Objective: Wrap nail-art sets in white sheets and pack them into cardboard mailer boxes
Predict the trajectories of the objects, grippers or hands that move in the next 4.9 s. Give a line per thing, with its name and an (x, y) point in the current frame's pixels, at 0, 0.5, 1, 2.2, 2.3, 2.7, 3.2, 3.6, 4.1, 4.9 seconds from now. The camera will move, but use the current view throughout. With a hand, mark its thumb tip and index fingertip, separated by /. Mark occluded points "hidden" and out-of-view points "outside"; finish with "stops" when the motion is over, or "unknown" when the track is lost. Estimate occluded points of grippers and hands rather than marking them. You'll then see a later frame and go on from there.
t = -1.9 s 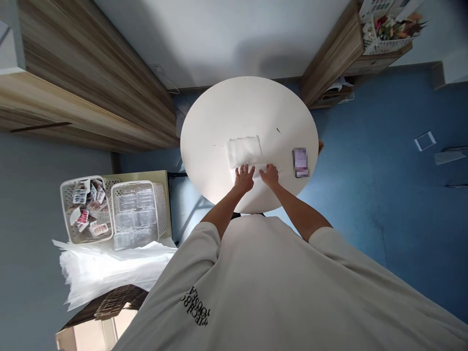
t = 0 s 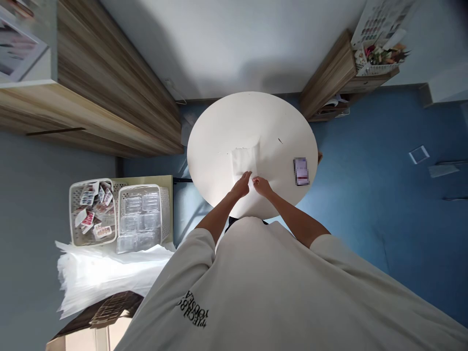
white wrapping sheet bundle: (245, 163) (244, 166) (246, 164) (256, 166) (255, 166) (254, 166) (255, 166) (255, 165) (257, 163) (250, 168)
left hand: (244, 185)/(251, 172) (236, 186)/(231, 180) unknown
right hand: (256, 183)/(252, 182) (253, 182)/(251, 182) (253, 183)/(250, 179) (259, 185)/(255, 176) (258, 183)/(255, 174) (257, 183)/(256, 175) (262, 188)/(253, 179) (260, 192)/(252, 181) (259, 192)/(252, 181) (253, 183)/(251, 179)

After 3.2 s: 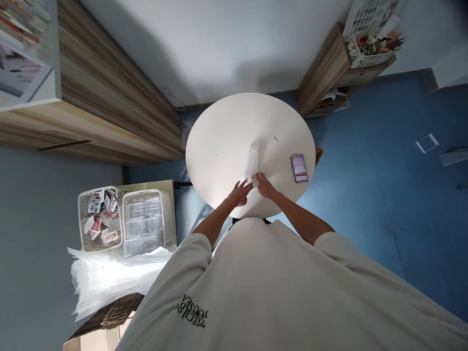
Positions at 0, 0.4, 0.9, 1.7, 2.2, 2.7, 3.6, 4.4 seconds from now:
white wrapping sheet bundle: (252, 166) (252, 165) (254, 163) (247, 168) (245, 168) (246, 168) (232, 163) (208, 157)
left hand: (243, 198)/(254, 188) (243, 195)/(252, 185) (244, 188)/(251, 178) (243, 183)/(244, 177) (243, 187)/(242, 174) (245, 190)/(244, 176) (232, 187)/(231, 175) (207, 178)/(207, 167)
right hand: (260, 187)/(251, 178) (258, 191)/(250, 181) (258, 191)/(250, 180) (251, 182)/(249, 179) (251, 177)/(249, 174) (254, 184)/(249, 175) (240, 177)/(236, 170) (216, 172)/(211, 163)

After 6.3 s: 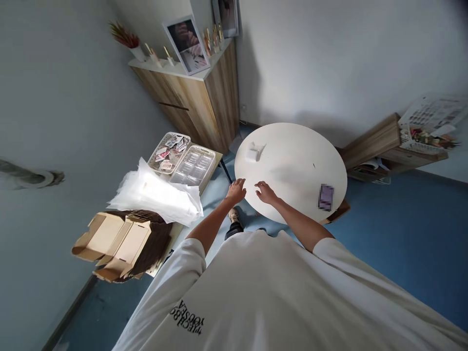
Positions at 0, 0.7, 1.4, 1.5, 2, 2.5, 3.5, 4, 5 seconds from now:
clear plastic case: hidden hidden (194, 166) (194, 166) (193, 166) (230, 172) (283, 193) (280, 190) (282, 183)
left hand: (243, 189)/(245, 179) (200, 171)/(205, 165) (193, 175)/(201, 169) (193, 174)/(200, 170) (196, 169)/(200, 167) (229, 168)/(232, 166) (282, 196)/(280, 190) (278, 191)/(276, 187) (283, 187)/(278, 183)
right hand: (258, 191)/(254, 186) (225, 177)/(221, 173) (210, 178)/(207, 174) (209, 178)/(206, 174) (209, 175)/(206, 172) (237, 173)/(235, 170) (283, 198)/(285, 192) (280, 193)/(280, 189) (286, 187)/(282, 186)

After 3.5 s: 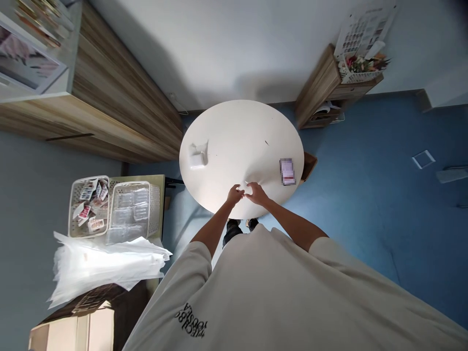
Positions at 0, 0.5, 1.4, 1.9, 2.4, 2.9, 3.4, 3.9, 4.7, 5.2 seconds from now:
clear plastic case: (245, 189) (240, 187) (240, 179) (240, 180) stops
left hand: (245, 192)/(241, 186) (238, 190)/(236, 184) (242, 182)/(238, 178) (242, 183)/(238, 179) (241, 182)/(237, 177) (241, 186)/(231, 179) (242, 191)/(233, 180) (240, 195)/(237, 186) (229, 193)/(229, 186) (196, 194)/(195, 187)
right hand: (246, 194)/(246, 186) (242, 190)/(241, 184) (245, 181)/(241, 181) (243, 183)/(241, 181) (246, 185)/(242, 184) (246, 186)/(241, 185) (245, 190)/(243, 186) (249, 181)/(246, 176) (250, 180)/(245, 176) (214, 185)/(208, 184)

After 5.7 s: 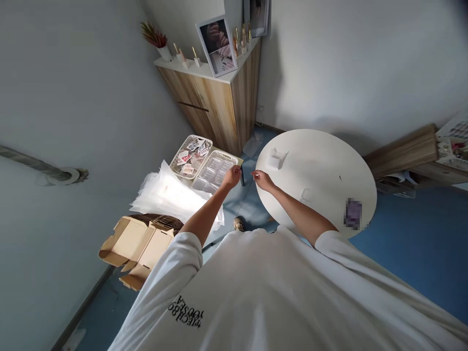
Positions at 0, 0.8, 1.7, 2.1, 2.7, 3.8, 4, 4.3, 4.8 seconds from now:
nail-art set card: hidden (199, 149) (199, 151) (234, 152) (309, 191) (307, 205) (307, 205) (307, 205) (308, 198)
left hand: (239, 173)/(242, 167) (209, 158)/(209, 150) (200, 154)/(204, 152) (230, 153)/(235, 151) (302, 185)/(306, 187) (296, 206)/(297, 201) (297, 200)/(298, 195) (303, 198)/(303, 191) (306, 188)/(304, 186)
right hand: (255, 177)/(250, 175) (231, 168)/(227, 167) (229, 169)/(225, 168) (245, 168)/(244, 168) (310, 193)/(314, 194) (313, 212)/(313, 211) (318, 205)/(316, 203) (316, 202)/(315, 197) (320, 192)/(315, 191)

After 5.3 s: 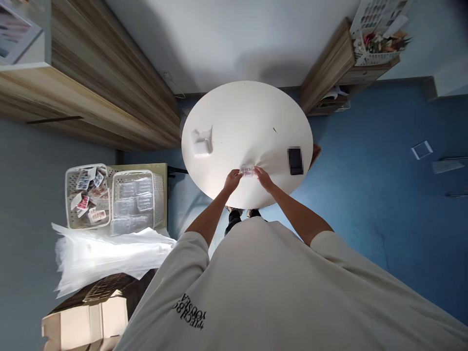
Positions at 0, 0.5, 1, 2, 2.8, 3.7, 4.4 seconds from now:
white wrapping sheet: hidden hidden hidden (113, 246) (113, 246) (116, 237) (111, 225)
left hand: (242, 174)/(241, 171) (239, 184)/(245, 176) (238, 187)/(244, 178) (182, 212)/(183, 194) (133, 269)/(120, 257) (132, 255)/(125, 244) (120, 255)/(108, 248)
right hand: (255, 169)/(253, 167) (253, 182)/(249, 177) (254, 186)/(249, 178) (200, 201)/(191, 200) (126, 254)/(129, 246) (126, 230)/(124, 229) (96, 224)/(102, 221)

